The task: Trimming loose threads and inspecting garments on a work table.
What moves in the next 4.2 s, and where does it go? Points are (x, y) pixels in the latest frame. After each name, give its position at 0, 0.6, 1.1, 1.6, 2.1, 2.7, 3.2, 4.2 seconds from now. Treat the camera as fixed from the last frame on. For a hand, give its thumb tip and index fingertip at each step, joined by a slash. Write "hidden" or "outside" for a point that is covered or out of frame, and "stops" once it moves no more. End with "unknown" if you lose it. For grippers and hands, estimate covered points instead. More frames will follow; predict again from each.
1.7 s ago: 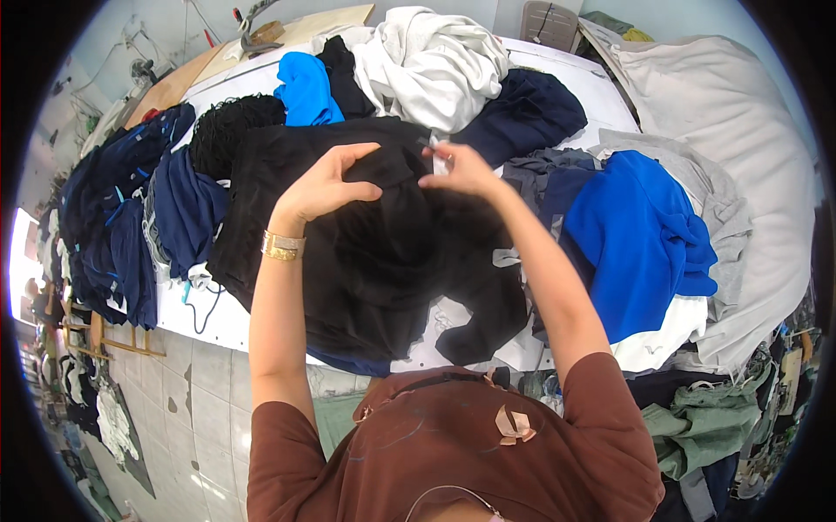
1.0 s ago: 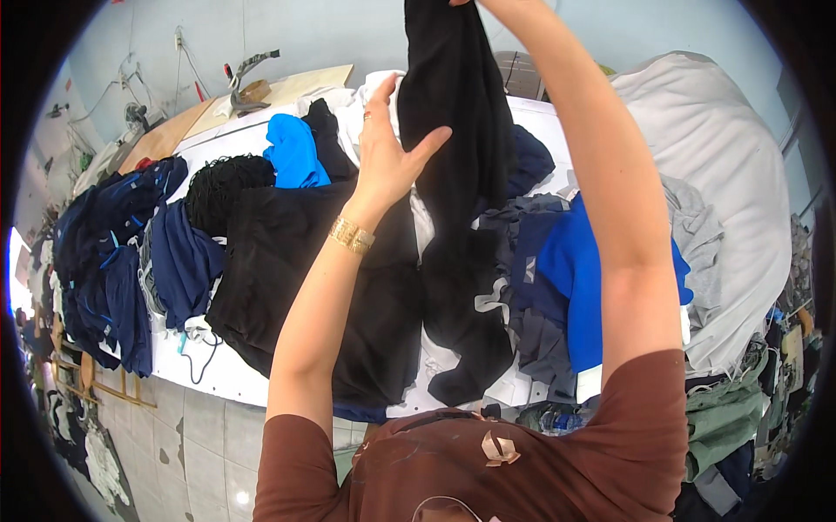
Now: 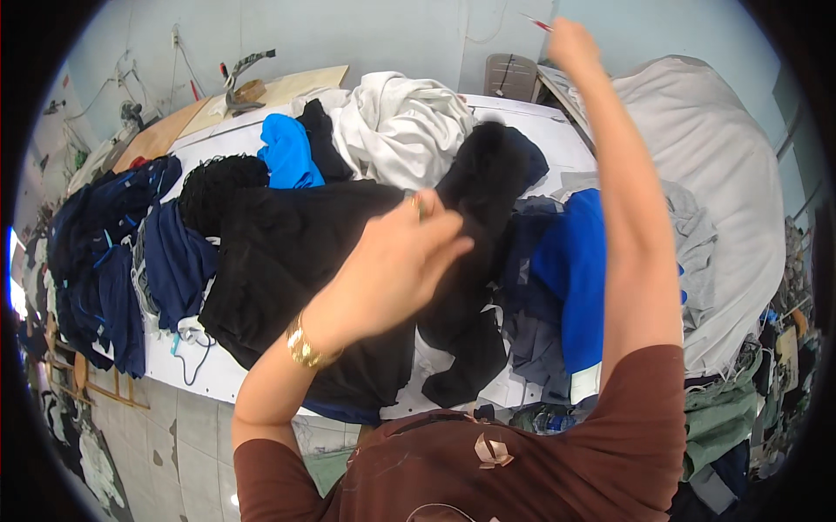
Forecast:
black shorts: (473, 209) (414, 328) (397, 321) (441, 231) (256, 269) (277, 273) (297, 284) (321, 292)
red thread snips: (538, 23) (448, 289) (468, 200) (563, 1) (279, 136) (349, 182) (423, 262) (530, 379)
left hand: (460, 247)/(443, 237) (413, 425)/(409, 422) (367, 414)/(344, 404) (414, 359)/(367, 343) (239, 310)/(229, 316) (223, 304)/(211, 290) (234, 310)/(217, 302) (210, 296)/(203, 300)
right hand: (553, 40)/(557, 36) (440, 320)/(458, 307) (464, 205)/(470, 206) (539, 14)/(547, 18) (283, 153)/(283, 143) (327, 204)/(352, 205) (422, 297)/(431, 325) (525, 385)/(539, 383)

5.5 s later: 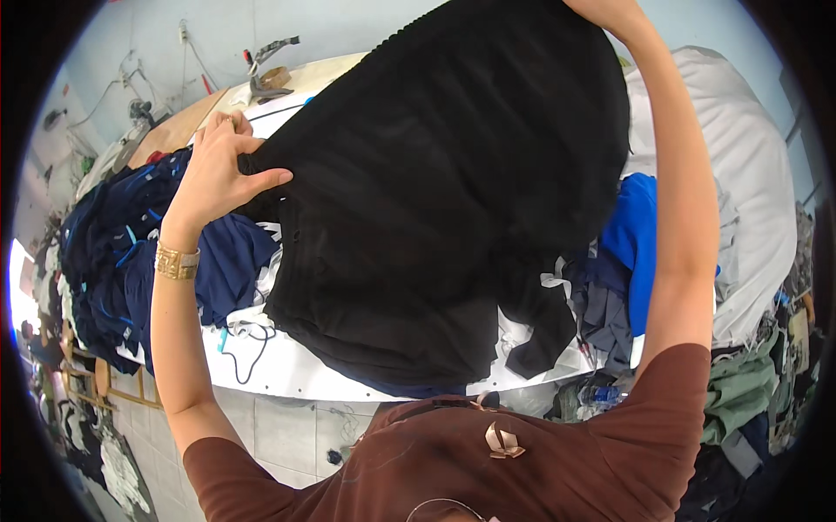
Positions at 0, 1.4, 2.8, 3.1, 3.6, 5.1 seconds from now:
black shorts: (451, 157) (320, 273) (320, 273) (319, 243) (313, 244) (336, 245)
stack of black, white and navy shorts: (385, 333) (385, 333) (320, 260) (321, 258) (321, 265) (315, 260)
left hand: (280, 174)/(249, 160) (318, 302)/(294, 281) (299, 320)/(297, 308) (308, 328)/(309, 309) (305, 346)/(302, 326) (310, 346)/(285, 311)
right hand: outside (320, 171)/(305, 157) (330, 313)/(331, 302) (323, 311)/(330, 300) (330, 316)/(321, 302) (332, 300)/(342, 264)

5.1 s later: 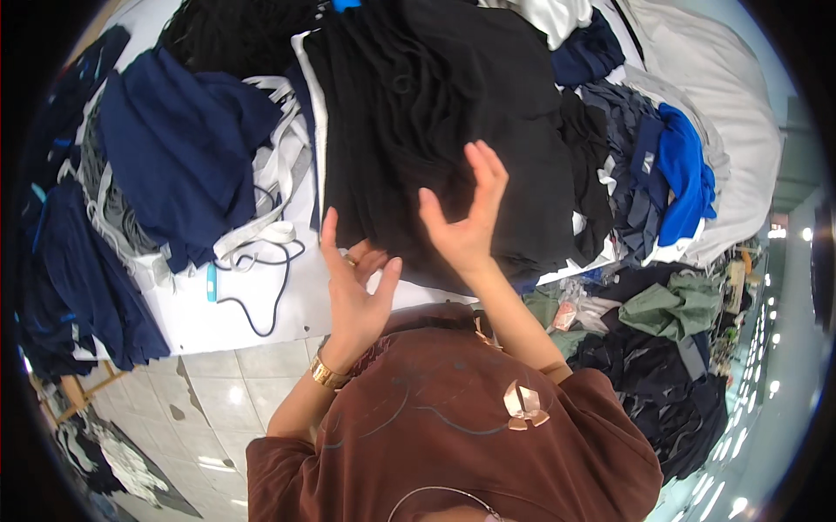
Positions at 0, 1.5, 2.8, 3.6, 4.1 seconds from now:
black shorts: (509, 130) (449, 115) (449, 105) (475, 102) (469, 120)
stack of black, white and navy shorts: (418, 137) (396, 140) (386, 141) (410, 139) (410, 143)
left hand: (393, 265)/(333, 216) (422, 265)/(399, 213) (426, 254)/(398, 205) (406, 262)/(396, 211) (427, 239)/(409, 208)
right hand: (426, 194)/(469, 148) (402, 214)/(443, 150) (404, 203)/(471, 132) (428, 185)/(497, 131) (411, 225)/(480, 167)

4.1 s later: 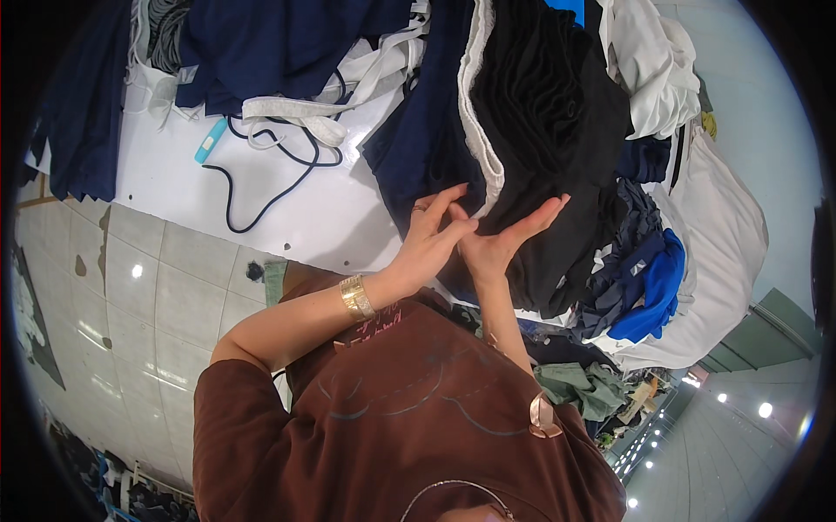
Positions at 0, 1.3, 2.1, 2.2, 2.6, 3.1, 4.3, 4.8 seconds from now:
black shorts: (594, 163) (600, 145) (602, 147) (603, 146) stops
left hand: (468, 225)/(460, 187) (449, 187)/(431, 174) (475, 201)/(454, 170) (486, 205)/(464, 172) (430, 191)/(400, 166) (496, 222)/(475, 180) (406, 174)/(382, 161) (486, 185)/(477, 175)
right hand: (457, 203)/(561, 197) (474, 192)/(574, 189) (462, 193)/(567, 190) (456, 190)/(560, 187) (516, 169)/(599, 170) (469, 183)/(571, 194) (507, 182)/(593, 176) (486, 171)/(581, 175)

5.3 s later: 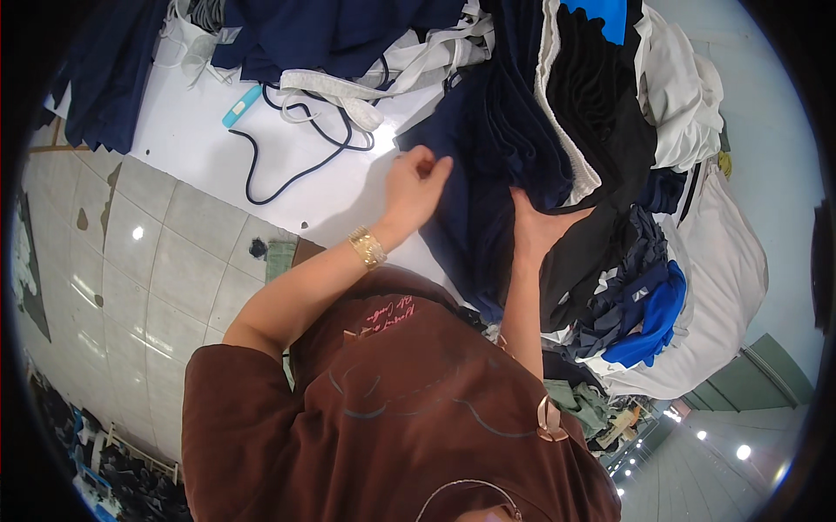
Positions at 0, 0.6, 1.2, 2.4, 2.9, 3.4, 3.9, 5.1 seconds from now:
black shorts: (632, 170) (633, 151) hidden (655, 193) stops
black shorts: hidden hidden hidden (611, 263) (590, 273) (717, 329) (693, 274) (585, 238)
stack of black, white and navy shorts: (549, 150) (555, 148) (578, 126) (502, 85) stops
left hand: (451, 165)/(437, 168) (461, 172)/(438, 133) (580, 189)/(567, 174) (503, 137)/(522, 98) (598, 211)/(618, 187) (708, 286)/(739, 261) (765, 249)/(784, 250) (561, 251)/(571, 238)
right hand: (516, 182)/(604, 198) (543, 184)/(622, 195) (580, 201)/(623, 193) (594, 263)/(597, 258) (601, 238)/(605, 229) (759, 359)/(758, 365) unknown

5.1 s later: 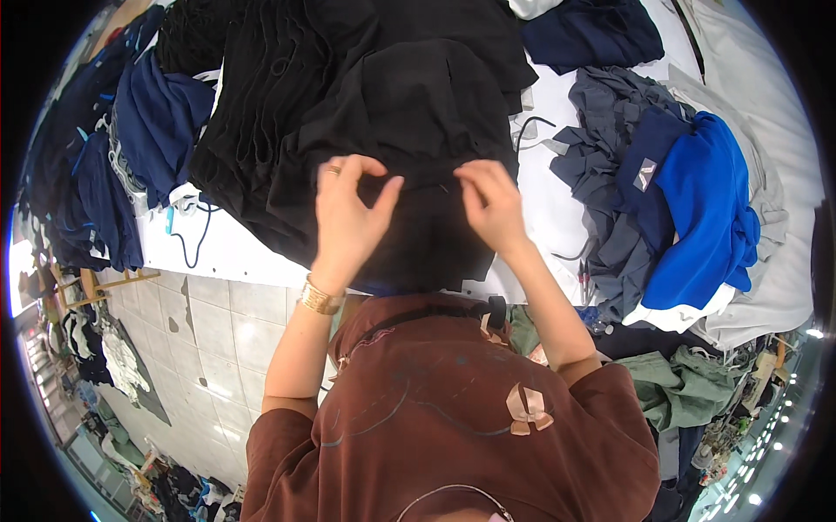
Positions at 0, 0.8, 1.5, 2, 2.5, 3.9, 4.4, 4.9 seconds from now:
black shorts: (405, 150) (403, 143) (443, 85) (400, 174) (411, 168) (432, 199) (443, 195) (457, 199)
left hand: (386, 185)/(377, 165) (364, 176)/(380, 178) (328, 36)/(259, 44) (331, 116)/(303, 132) (320, 127)/(312, 132) (378, 200)/(365, 184) (371, 141)/(370, 132) (383, 154)/(378, 140)
right hand: (463, 185)/(459, 177) (519, 121)/(522, 119) outside (465, 72)/(485, 70) (532, 85)/(529, 82) (442, 118)/(449, 98) (530, 143)/(536, 134) (570, 276)/(579, 273)

